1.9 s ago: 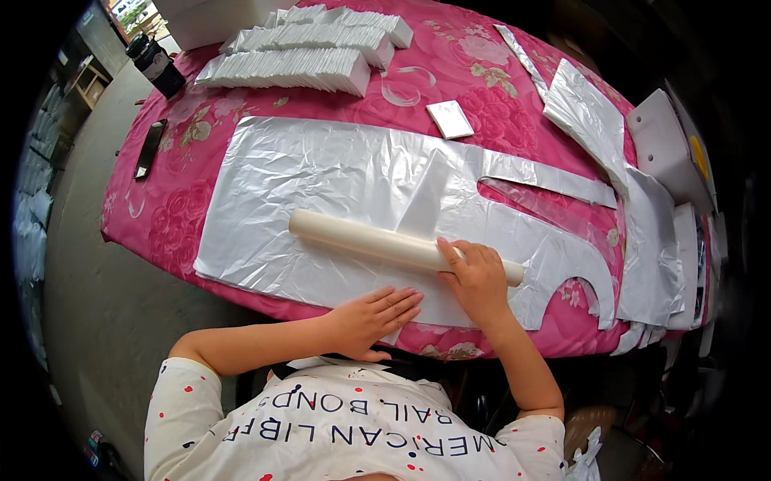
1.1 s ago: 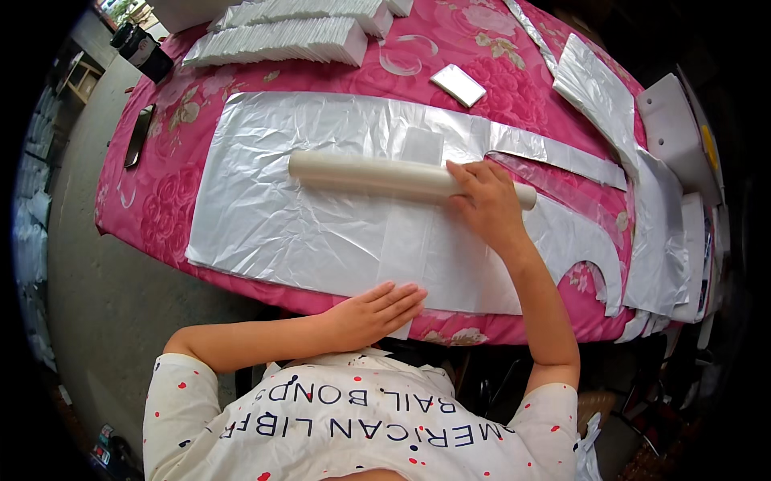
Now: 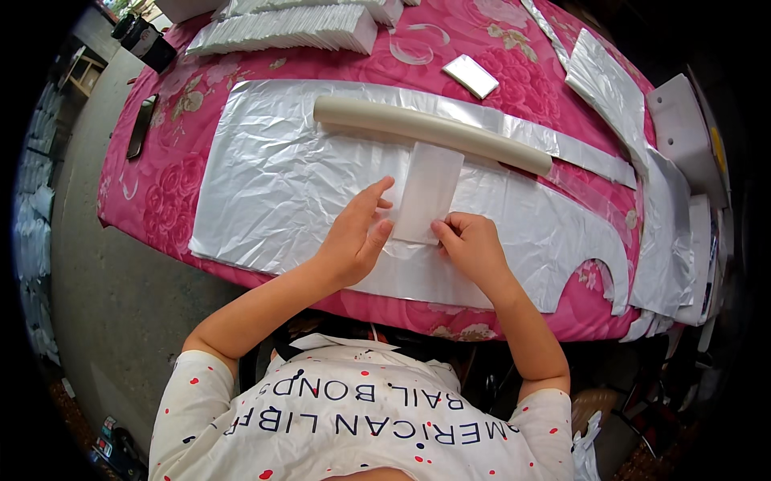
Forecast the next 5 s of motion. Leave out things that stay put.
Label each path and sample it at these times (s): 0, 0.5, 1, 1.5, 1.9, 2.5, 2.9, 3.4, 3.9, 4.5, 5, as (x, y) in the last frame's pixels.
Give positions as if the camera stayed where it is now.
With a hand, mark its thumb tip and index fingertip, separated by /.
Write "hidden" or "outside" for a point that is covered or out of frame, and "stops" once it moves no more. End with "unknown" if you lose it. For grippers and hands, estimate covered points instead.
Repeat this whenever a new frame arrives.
thin white plastic apron: (428, 196) (428, 194) (428, 195) (418, 247) (421, 207) (424, 209) (425, 215) (409, 201) (327, 302) (472, 78) (467, 57)
left hand: (399, 234)/(395, 187) (418, 272)/(422, 215) (401, 233)/(422, 204) (384, 264)/(412, 236) (404, 224)/(386, 174) (430, 235)/(426, 178) (439, 253)/(422, 178) (340, 329)/(349, 326) (316, 327)/(318, 322) (317, 290)/(321, 266) (337, 287)/(342, 261)
right hand: (437, 227)/(438, 236) (434, 233)/(447, 209) (448, 219)/(437, 192) (440, 257)/(429, 242) (432, 216)/(439, 229) (431, 213)/(437, 226) (436, 235)/(451, 225) (367, 221)/(377, 178) (324, 302)/(320, 286) (476, 90)/(492, 66) (450, 69)/(476, 55)

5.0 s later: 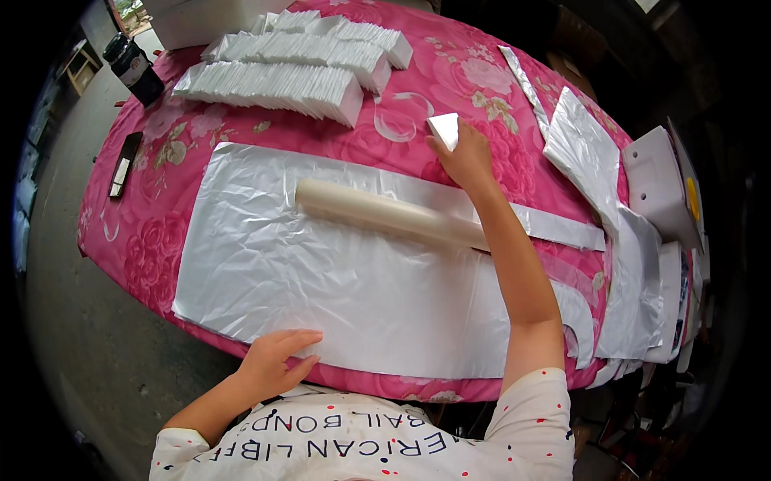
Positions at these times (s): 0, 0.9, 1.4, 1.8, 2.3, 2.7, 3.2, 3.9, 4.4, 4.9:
cream plastic tube: (406, 220) (439, 303) (450, 313) (445, 317) (444, 310) stops
thin white plastic apron: (349, 267) (390, 276) (434, 313) (362, 269) (371, 287) (375, 276) (378, 271) (354, 242) (341, 271) (341, 270)
left hand: (315, 361)/(319, 338) (437, 353)/(454, 309) (457, 353)/(468, 315) (239, 277)/(242, 270) (406, 328)/(426, 300) (414, 324)/(425, 285) (414, 325)/(426, 285) (391, 318)/(398, 276) (339, 286)/(327, 236) (342, 281)/(316, 236)
right hand: (428, 143)/(455, 126) (561, 319)/(571, 305) (522, 339)/(531, 339) (424, 399)/(447, 386) (414, 402)/(428, 401) (422, 372)/(435, 378) (537, 205)/(527, 197) (279, 282)/(290, 193) (359, 222)/(315, 199) (547, 225)/(473, 156)

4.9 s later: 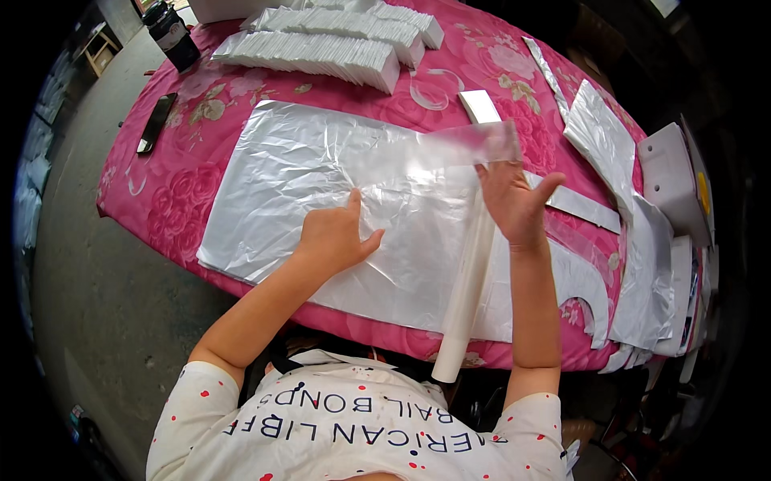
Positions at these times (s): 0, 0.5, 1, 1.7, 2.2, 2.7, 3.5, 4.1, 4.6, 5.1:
cream plastic tube: (473, 265) (473, 265) (415, 251) (271, 209) (250, 200) (364, 201) (349, 303) (318, 339) (414, 271) (404, 267)
thin white plastic apron: (379, 216) (381, 218) (387, 229) (272, 200) (252, 177) (374, 178) (385, 266) (473, 242) (438, 238) (422, 234)
left hand: (375, 235)/(352, 191) (368, 233)/(350, 190) (267, 238)/(272, 231) (238, 294)/(217, 265) (245, 315)/(256, 273) (339, 290)/(336, 264) (307, 347)/(329, 348) (249, 374)/(269, 362) (381, 329)/(408, 291) (391, 360)/(415, 310)
right hand: (573, 180)/(505, 122) (585, 261)/(578, 245) (358, 335)/(343, 280) (250, 219)/(240, 182) (235, 168)/(256, 148) (345, 176)/(363, 163) (444, 210)/(446, 216) (544, 188)/(541, 193) (474, 175)/(473, 181) (442, 254)/(440, 226)

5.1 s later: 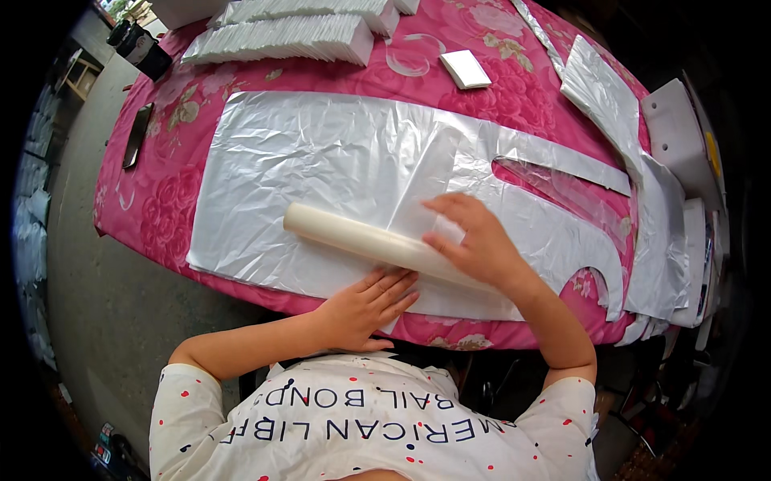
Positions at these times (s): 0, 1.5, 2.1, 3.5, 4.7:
cream plastic tube: (395, 249) (438, 149) stops
thin white plastic apron: (416, 210) (401, 276) (410, 228) (409, 251) (411, 225)
left hand: (394, 346)/(414, 292) (375, 337)/(402, 323) (386, 267)/(388, 223) (381, 290)/(404, 266) (425, 255)/(411, 193)
right hand: (436, 231)/(432, 201) (427, 291)/(400, 266) (422, 243)/(422, 249) (431, 268)/(415, 256) (422, 217)/(429, 238)

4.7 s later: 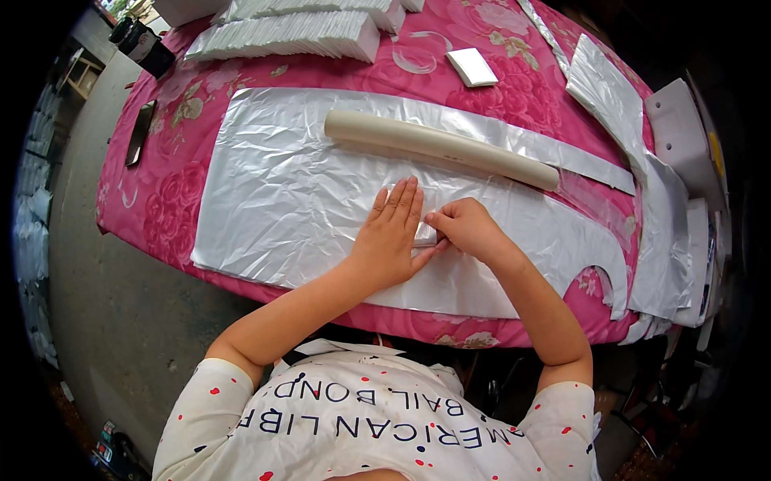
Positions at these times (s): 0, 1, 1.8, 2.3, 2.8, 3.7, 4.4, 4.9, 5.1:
cream plastic tube: (445, 144) (445, 144) (445, 144) (446, 149) (468, 235) (481, 252) (492, 256) (481, 251) (474, 248)
thin white plastic apron: (418, 222) (323, 298) (474, 65) stops
thin white plastic apron: (355, 196) (355, 196) (355, 196) (355, 196) (355, 196) (459, 226) (520, 258) (422, 218) (396, 211)
left hand: (432, 252)/(418, 191) (310, 328)/(320, 322) (317, 318)/(316, 298) (338, 307)/(342, 287) (460, 289)/(474, 231) (473, 303)/(489, 256) (490, 298)/(506, 255) (369, 236)/(368, 239) (267, 221)/(268, 221)
right hand: (428, 214)/(435, 235) (292, 306)/(289, 257) (485, 72)/(488, 73) (487, 172)/(494, 142) (488, 282)/(498, 252) (606, 264)/(612, 254) (573, 278)/(581, 280) (457, 346)/(474, 327) (450, 347)/(475, 335)

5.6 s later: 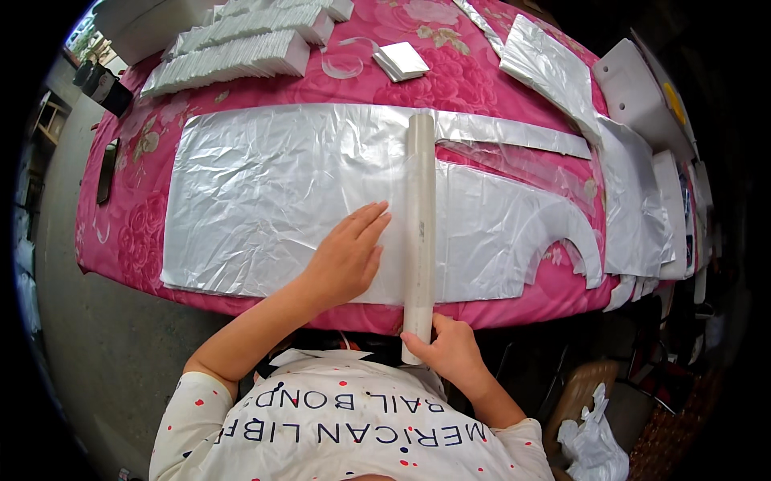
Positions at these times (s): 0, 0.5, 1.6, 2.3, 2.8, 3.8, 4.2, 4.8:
cream plastic tube: (420, 234) (413, 236) (426, 234) (408, 232) (263, 223) (215, 206) (304, 181) (327, 236)
thin white plastic apron: (337, 207) (340, 206) (346, 189) (375, 209) (291, 198) (263, 163) (343, 144) (355, 208)
left hand: (370, 248)/(384, 215) (400, 251)/(401, 211) (408, 255)/(408, 211) (365, 119)/(380, 131) (170, 236)/(189, 224) (211, 319)/(241, 290) (258, 287)/(318, 273) (294, 334)/(309, 316)
right hand: (404, 336)/(421, 327) (419, 209)/(424, 234) (243, 197)/(246, 167) (408, 257)/(402, 212) (259, 265)/(238, 235) (175, 181)/(193, 158) (265, 173)/(275, 142) (351, 146)/(355, 133)

